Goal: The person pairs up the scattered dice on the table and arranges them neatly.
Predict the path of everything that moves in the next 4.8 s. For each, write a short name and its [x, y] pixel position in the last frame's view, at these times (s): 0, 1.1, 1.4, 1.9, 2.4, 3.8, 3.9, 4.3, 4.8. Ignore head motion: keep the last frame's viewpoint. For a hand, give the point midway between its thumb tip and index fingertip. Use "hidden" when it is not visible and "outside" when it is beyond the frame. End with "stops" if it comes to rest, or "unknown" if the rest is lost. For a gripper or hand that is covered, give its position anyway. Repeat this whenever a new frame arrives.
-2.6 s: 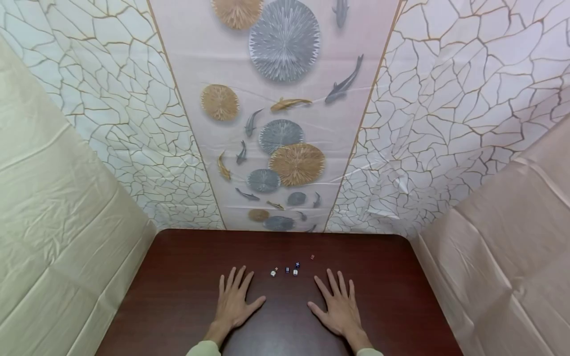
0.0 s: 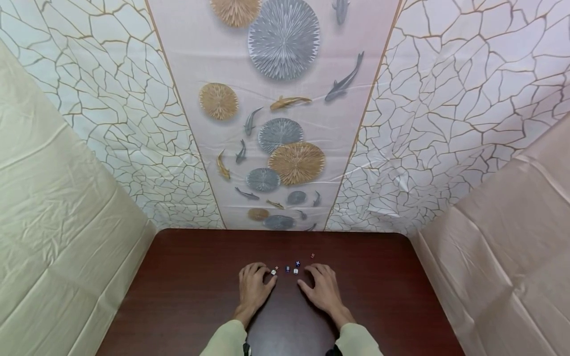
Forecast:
white die: [273, 272] [272, 274] [272, 278] [274, 284] [276, 292] [286, 311] stops
white die: [296, 271] [296, 271] [296, 271] [296, 271] [297, 272] [299, 301] [299, 304] [297, 310] [295, 312]
left hand: [279, 274] [278, 274] [277, 277] [280, 284] [282, 291] [292, 309] stops
right hand: [307, 273] [302, 270] [302, 270] [302, 270] [304, 271] [305, 300] [304, 303] [303, 310] [302, 311]

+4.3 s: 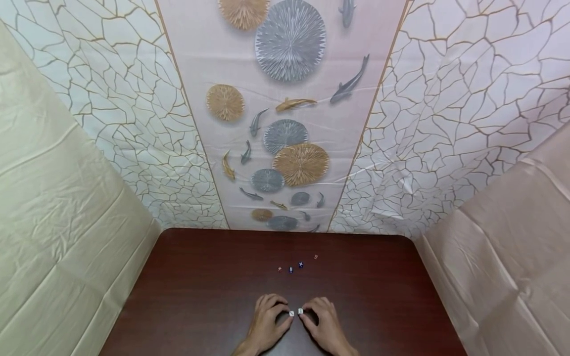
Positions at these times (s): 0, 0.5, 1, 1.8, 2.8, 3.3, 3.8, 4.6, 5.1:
left hand: [297, 312] [297, 313] [297, 313] [297, 313] [297, 314] [297, 314] [295, 304] [294, 271] [295, 267]

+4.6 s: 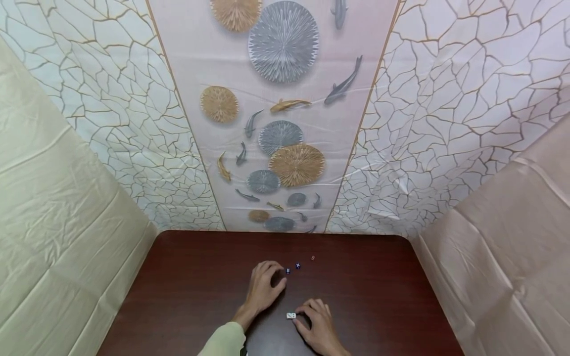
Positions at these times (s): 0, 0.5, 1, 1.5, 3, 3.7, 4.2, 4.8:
blue die: [288, 271] [288, 271] [288, 271] [288, 271] [284, 273] [283, 290] [285, 299] [287, 302]
left hand: [291, 273] [292, 268] [293, 269] [293, 269] [290, 272] [289, 290] [291, 298] [293, 300]

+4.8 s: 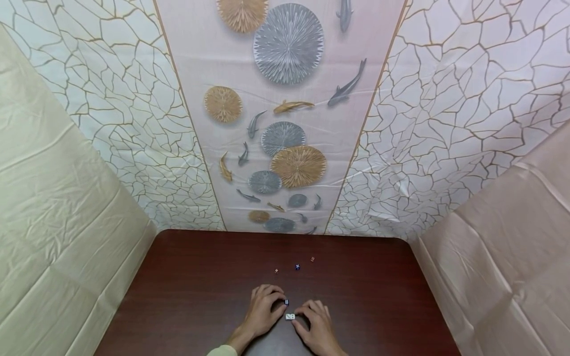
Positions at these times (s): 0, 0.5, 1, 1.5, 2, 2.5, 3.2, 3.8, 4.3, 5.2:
blue die: [297, 267] [297, 267] [297, 267] [297, 267] [297, 267] [297, 267] [297, 266] [297, 266] [300, 272] [298, 294]
right hand: [298, 316] [298, 315] [299, 315] [304, 309] [310, 285] [307, 270] [303, 265] [304, 266] [306, 272] [304, 294]

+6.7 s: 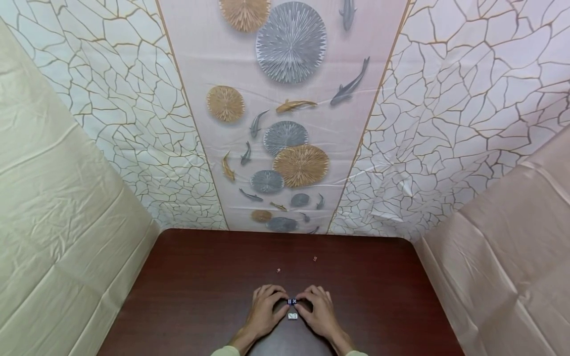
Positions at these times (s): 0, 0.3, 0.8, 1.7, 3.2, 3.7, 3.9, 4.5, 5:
left hand: [295, 301] [295, 301] [295, 301] [295, 301] [281, 274] [284, 270] stops

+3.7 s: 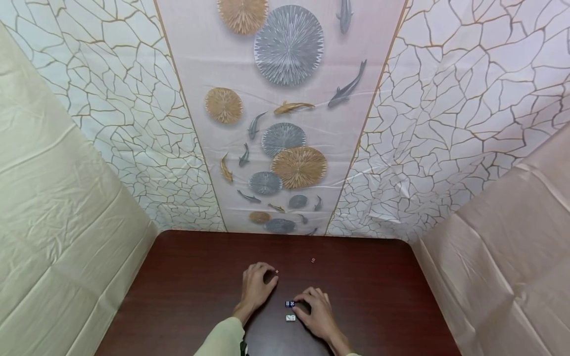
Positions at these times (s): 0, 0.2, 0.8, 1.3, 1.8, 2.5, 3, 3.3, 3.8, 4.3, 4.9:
small red die: [277, 272] [277, 272] [277, 272] [276, 272] [280, 279] [286, 288] stops
left hand: [282, 272] [282, 272] [283, 272] [283, 272] [285, 279] [291, 288] stops

